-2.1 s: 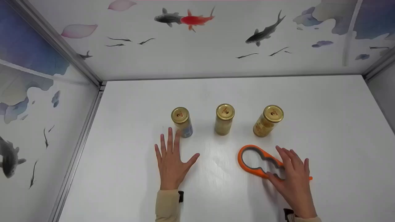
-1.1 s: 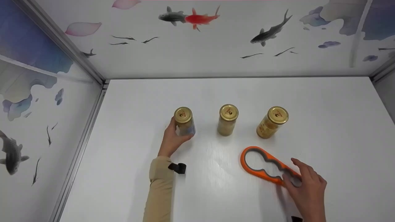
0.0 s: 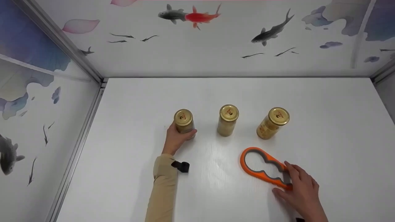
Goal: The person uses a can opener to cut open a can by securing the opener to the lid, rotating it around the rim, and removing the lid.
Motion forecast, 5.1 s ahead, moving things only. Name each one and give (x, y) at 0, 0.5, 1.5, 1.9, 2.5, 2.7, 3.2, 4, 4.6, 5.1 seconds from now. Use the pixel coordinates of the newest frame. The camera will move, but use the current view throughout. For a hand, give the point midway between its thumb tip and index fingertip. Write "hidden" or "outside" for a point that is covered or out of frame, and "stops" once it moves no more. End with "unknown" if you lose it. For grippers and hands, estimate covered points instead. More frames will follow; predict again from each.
orange and gray jar opener: (273, 168) (273, 169) (274, 169) (275, 166) (277, 158) (275, 153) (265, 145) (240, 148) (234, 147) (233, 147)
glass jar with blue label: (185, 126) (188, 131) (189, 137) (193, 142) (203, 145) (205, 146) (211, 147) (226, 152) (231, 152) (231, 153)
gold metal jar lid: (183, 117) (186, 124) (187, 130) (192, 136) (202, 139) (205, 140) (211, 141) (227, 145) (232, 146) (231, 147)
left hand: (194, 124) (197, 131) (199, 136) (203, 140) (212, 145) (215, 145) (222, 146) (240, 145) (241, 147) (239, 148)
right hand: (280, 176) (280, 175) (284, 174) (286, 170) (289, 161) (289, 156) (280, 147) (255, 145) (248, 146) (249, 146)

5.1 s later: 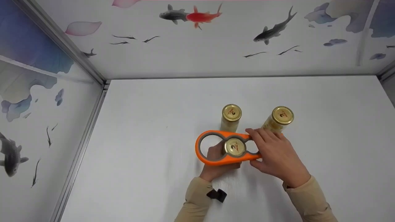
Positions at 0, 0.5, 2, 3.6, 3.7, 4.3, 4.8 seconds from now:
orange and gray jar opener: (236, 147) (236, 150) (234, 151) (252, 157) (255, 156) (271, 156) (273, 165)
glass jar with blue label: (234, 153) (234, 155) (232, 157) hidden (232, 164) (219, 161) (208, 147)
gold metal jar lid: (235, 147) (235, 149) (234, 150) (252, 156) (255, 155) (271, 155) (273, 164)
right hand: (252, 147) (255, 149) (254, 148) (265, 149) (269, 149) (285, 154) (287, 165)

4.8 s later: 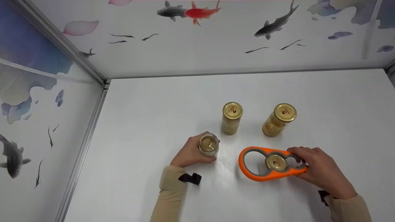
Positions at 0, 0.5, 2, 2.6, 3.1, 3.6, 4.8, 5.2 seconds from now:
orange and gray jar opener: (275, 163) (275, 167) (269, 170) (269, 170) (269, 170) (269, 171) (258, 169) (252, 168)
glass jar with blue label: (209, 146) (197, 135) (187, 117) stops
gold metal jar lid: (276, 162) (275, 166) (269, 170) (269, 170) (269, 170) (270, 170) (258, 168) (252, 167)
left hand: (219, 152) (208, 141) (197, 119) (194, 113) (183, 119) (182, 134) (218, 155) (231, 156)
right hand: (290, 163) (289, 168) (283, 172) (282, 171) (282, 170) (283, 171) (272, 167) (266, 165)

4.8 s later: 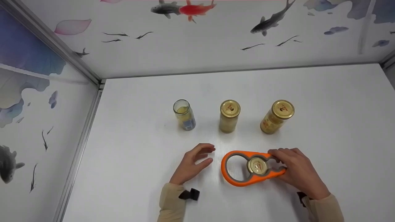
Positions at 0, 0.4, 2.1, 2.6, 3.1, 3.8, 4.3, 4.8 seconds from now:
orange and gray jar opener: (257, 166) (250, 166) (239, 163) (242, 163) (251, 161) (261, 161) (264, 161) (264, 162)
gold metal jar lid: (257, 165) (250, 165) hidden hidden hidden (222, 156) (217, 154) (209, 148)
left hand: (216, 153) (230, 155) unknown
right hand: (271, 164) (265, 162) (251, 159) (255, 160) (265, 161) (273, 162) (277, 163) (277, 164)

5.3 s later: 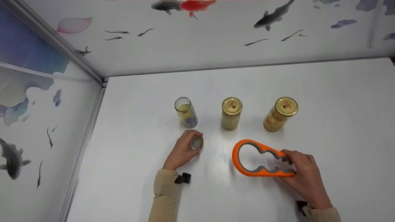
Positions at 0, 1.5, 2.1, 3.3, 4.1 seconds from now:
gold metal jar lid: (197, 142) hidden hidden (188, 143) (188, 143)
left hand: (204, 143) (197, 144) (200, 139) (225, 124) (238, 114)
right hand: (280, 162) (288, 164) (290, 168) (291, 173) (291, 173)

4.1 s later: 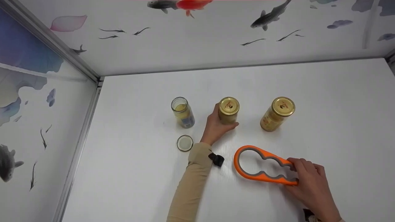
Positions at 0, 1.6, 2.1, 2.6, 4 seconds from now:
orange and gray jar opener: (269, 166) (264, 155) (253, 147) (246, 142) (238, 144)
glass jar with pale yellow contents: (228, 116) (227, 134) (229, 138) (235, 146) (237, 149)
gold metal jar lid: (229, 105) (228, 126) (230, 129) (237, 138) (238, 143)
left hand: (235, 114) (236, 132) (239, 137) (245, 140) (249, 143)
right hand: (287, 173) (283, 158) (274, 148) (267, 142) (258, 145)

